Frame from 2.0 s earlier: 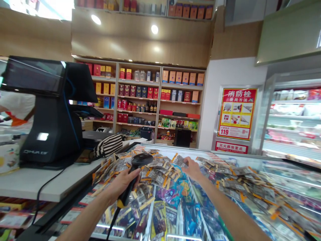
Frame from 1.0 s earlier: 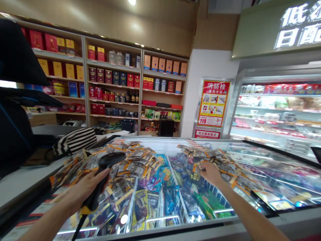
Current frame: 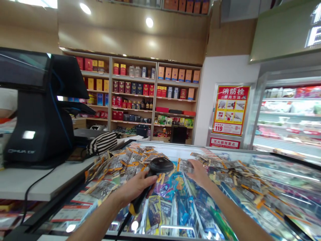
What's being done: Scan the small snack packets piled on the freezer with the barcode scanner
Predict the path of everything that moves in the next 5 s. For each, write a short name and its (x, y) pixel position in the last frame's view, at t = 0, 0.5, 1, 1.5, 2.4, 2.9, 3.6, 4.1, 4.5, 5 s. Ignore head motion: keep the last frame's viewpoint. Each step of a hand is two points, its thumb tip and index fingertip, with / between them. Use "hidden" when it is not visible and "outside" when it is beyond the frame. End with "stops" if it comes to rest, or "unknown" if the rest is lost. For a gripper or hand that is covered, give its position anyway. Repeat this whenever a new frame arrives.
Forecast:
black and yellow barcode scanner: (152, 176) (157, 175) (158, 175) (160, 176) (129, 166) (136, 166) (215, 175) (260, 187) (227, 184) (216, 183)
orange-edged snack packet: (185, 165) (186, 162) (188, 161) (188, 159) hidden hidden hidden hidden hidden hidden
orange-edged snack packet: hidden hidden hidden hidden hidden hidden hidden (225, 175) (187, 160) (175, 158)
left hand: (158, 177)/(154, 187) (163, 175)/(160, 185) (162, 177)/(162, 183) (163, 177)/(163, 185) (135, 163)/(134, 173) (142, 164)/(141, 174) (220, 181)/(218, 172) (224, 181)/(222, 173) (188, 161)/(187, 161) (173, 160)/(173, 156)
right hand: (189, 172)/(188, 161) (189, 168)/(188, 157) (192, 167)/(191, 155) (191, 165)/(191, 154) (178, 164)/(180, 162) (160, 155)/(158, 155) (215, 170)/(210, 169) (257, 177)/(251, 179) (225, 171)/(218, 174) (214, 170)/(208, 176)

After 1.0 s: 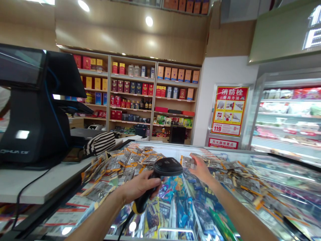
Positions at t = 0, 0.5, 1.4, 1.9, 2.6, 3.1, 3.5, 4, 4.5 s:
black and yellow barcode scanner: (157, 177) (159, 178) (128, 167) (135, 168) (215, 177) (260, 189) (227, 186) (216, 185) (212, 173)
orange-edged snack packet: hidden hidden hidden hidden hidden (224, 176) (186, 161) (174, 158) (142, 152)
left hand: (161, 179)/(161, 185) (163, 180)/(162, 188) (134, 164)/(133, 175) (141, 166)/(140, 176) (220, 183)/(218, 173) (223, 182)/(221, 174) (187, 162)/(186, 161) (172, 160)/(173, 157) (143, 153)/(142, 151)
right hand: (191, 168)/(191, 156) (191, 166)/(191, 154) (177, 164)/(180, 163) (159, 156)/(157, 155) (214, 171)/(210, 170) (257, 178)/(251, 180) (225, 172)/(218, 176) (214, 172)/(208, 177) (209, 164)/(205, 167)

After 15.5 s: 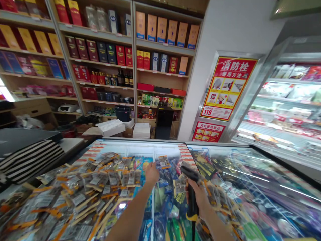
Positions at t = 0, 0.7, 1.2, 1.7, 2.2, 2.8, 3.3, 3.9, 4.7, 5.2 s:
black and yellow barcode scanner: (191, 189) (194, 193) (183, 202) (177, 211) (207, 204) (219, 218) (188, 214) (185, 226) (199, 217) (206, 215)
orange-edged snack packet: (162, 162) (155, 172) (154, 175) (143, 177) (130, 175) hidden hidden hidden hidden hidden
orange-edged snack packet: hidden hidden hidden hidden hidden (183, 181) (153, 166) (144, 166) (136, 174) (126, 181)
left hand: (155, 170)/(156, 163) (158, 177)/(157, 175) (151, 177)/(149, 177) (140, 179)/(138, 178) (136, 183)/(133, 176) (181, 183)/(179, 178) (150, 166)/(150, 166) (141, 166)/(141, 164) (135, 173)/(135, 172) (143, 176)/(140, 171)
right hand: (189, 179)/(187, 186) (191, 181)/(189, 191) (182, 185)/(177, 191) (174, 191)/(169, 199) (202, 190)/(200, 199) (215, 203)/(212, 213) (184, 196)/(181, 204) (182, 206)/(177, 214) (194, 200)/(191, 212) (202, 200)/(201, 211)

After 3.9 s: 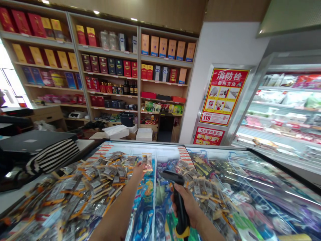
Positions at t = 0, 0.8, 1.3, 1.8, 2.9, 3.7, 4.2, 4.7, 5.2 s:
black and yellow barcode scanner: (178, 197) (189, 194) (196, 196) (208, 204) (179, 203) (206, 196) (219, 202) (203, 200) (198, 226)
orange-edged snack packet: (147, 162) (140, 169) (132, 174) hidden hidden hidden hidden hidden hidden
orange-edged snack packet: hidden hidden hidden (183, 185) (148, 162) (140, 164) (150, 172) hidden hidden
orange-edged snack packet: hidden hidden hidden hidden hidden hidden (185, 172) (171, 170) (155, 173)
left hand: (145, 161)/(145, 161) (140, 167)/(139, 168) (146, 170)/(143, 166) (182, 183)/(181, 178) (146, 161)/(146, 160) (150, 165)/(148, 159) (184, 173)/(183, 171) (166, 172)/(166, 172) (150, 177)/(151, 175)
right hand: (175, 183)/(172, 191) (186, 181)/(183, 191) (193, 184)/(193, 194) (206, 193)/(204, 203) (177, 188)/(174, 196) (204, 186)/(203, 196) (216, 191)/(214, 199) (202, 189)/(199, 197) (194, 204)/(186, 214)

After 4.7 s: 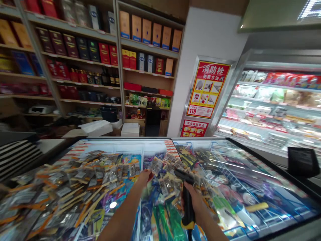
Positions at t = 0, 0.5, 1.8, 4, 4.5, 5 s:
black and yellow barcode scanner: (187, 193) (180, 224) (156, 195) (99, 194) (96, 189) (68, 200)
orange-edged snack packet: (156, 165) (136, 172) (123, 180) hidden hidden hidden
left hand: (151, 168)/(152, 167) (132, 176)/(134, 173) unknown
right hand: (186, 182)/(183, 190) (176, 201)/(169, 212) (156, 185)/(152, 191) (164, 172)/(163, 169) unknown

